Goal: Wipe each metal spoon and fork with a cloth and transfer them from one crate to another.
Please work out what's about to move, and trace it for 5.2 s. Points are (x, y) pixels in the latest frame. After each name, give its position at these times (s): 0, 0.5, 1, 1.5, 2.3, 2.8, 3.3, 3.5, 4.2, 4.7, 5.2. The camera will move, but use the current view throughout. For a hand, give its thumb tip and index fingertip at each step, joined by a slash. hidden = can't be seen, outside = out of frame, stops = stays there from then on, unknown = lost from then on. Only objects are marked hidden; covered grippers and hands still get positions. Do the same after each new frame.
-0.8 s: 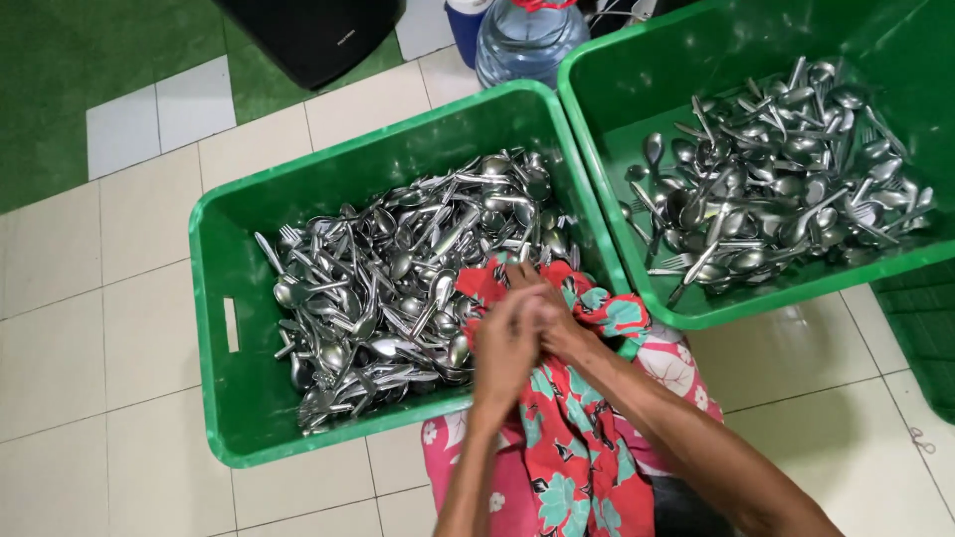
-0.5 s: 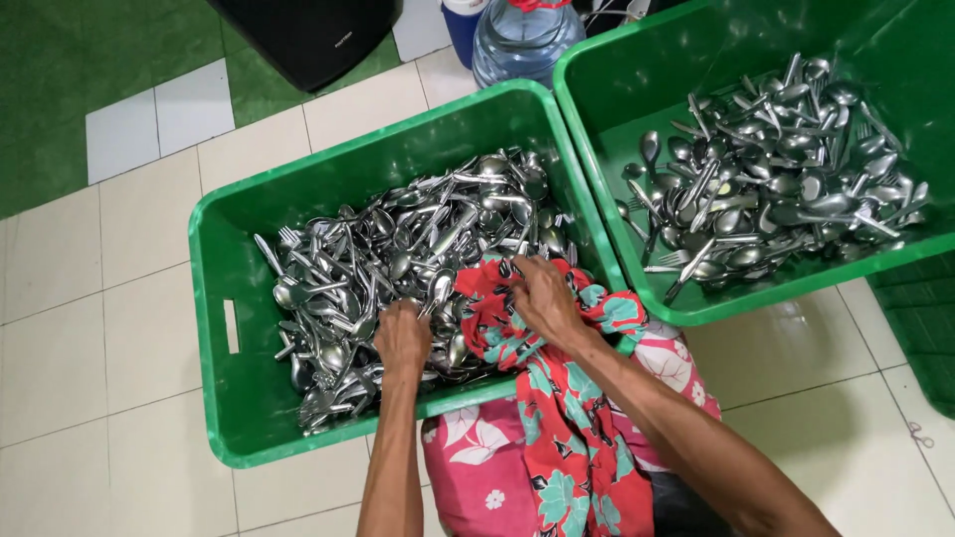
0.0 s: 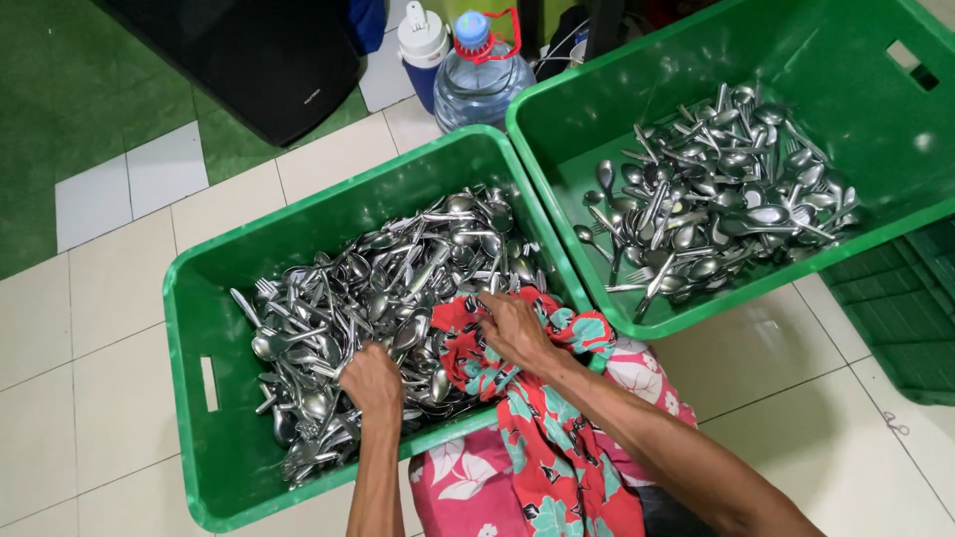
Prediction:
metal spoon: hidden (425, 322) (446, 334) (447, 330) (425, 324) (456, 331) (459, 322) (447, 341) (428, 333) (416, 328) (432, 334)
left hand: (373, 354)/(373, 358) (423, 352)/(442, 355) (442, 356)/(458, 364) (444, 354)/(462, 364) (428, 349)/(441, 345) (457, 357)/(465, 355) (473, 352)/(453, 337) (419, 326)/(428, 312) (380, 321)/(403, 320) (375, 318)/(387, 317) (422, 323)/(418, 328)
right hand: (484, 319)/(476, 308) (477, 304)/(476, 289) (457, 306)/(460, 306) (455, 302)/(462, 303) (459, 312)/(456, 308) (458, 305)/(447, 309) (461, 315)/(458, 319) (454, 345)/(466, 354) (450, 366)/(423, 360) (453, 329)/(466, 312) (439, 344)/(453, 348)

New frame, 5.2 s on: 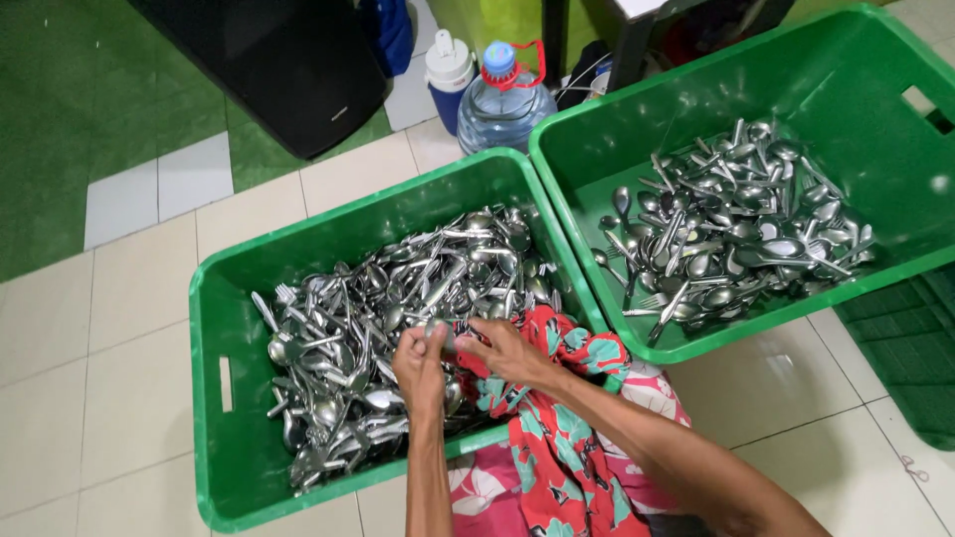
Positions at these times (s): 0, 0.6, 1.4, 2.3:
red floral cloth: (549, 421) (550, 417) (558, 403) (557, 411)
metal spoon: (451, 336) (441, 334) (489, 305) (425, 304)
left hand: (442, 325)/(437, 330) (408, 320)/(423, 304) (478, 319)/(481, 309) (407, 312)/(424, 295)
right hand: (458, 346)/(471, 351) (471, 347)/(485, 361) (491, 299)/(494, 308) (460, 360)/(444, 344)

